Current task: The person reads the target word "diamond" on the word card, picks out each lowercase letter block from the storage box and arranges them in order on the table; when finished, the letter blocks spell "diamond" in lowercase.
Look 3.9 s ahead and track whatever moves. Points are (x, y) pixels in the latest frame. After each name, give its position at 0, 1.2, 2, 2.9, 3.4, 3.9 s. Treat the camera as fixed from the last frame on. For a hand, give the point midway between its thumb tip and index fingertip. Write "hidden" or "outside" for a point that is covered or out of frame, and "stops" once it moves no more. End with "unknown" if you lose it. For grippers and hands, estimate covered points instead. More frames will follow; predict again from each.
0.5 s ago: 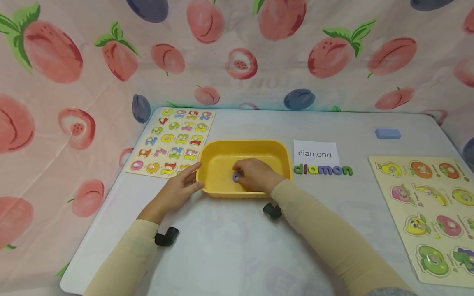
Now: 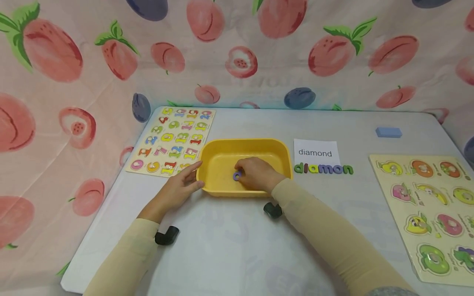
blue lowercase letter d block: (238, 176) (273, 154) (322, 156) (357, 163) (361, 167) (361, 169)
right hand: (238, 173) (274, 153) (323, 156) (357, 163) (364, 166) (362, 169)

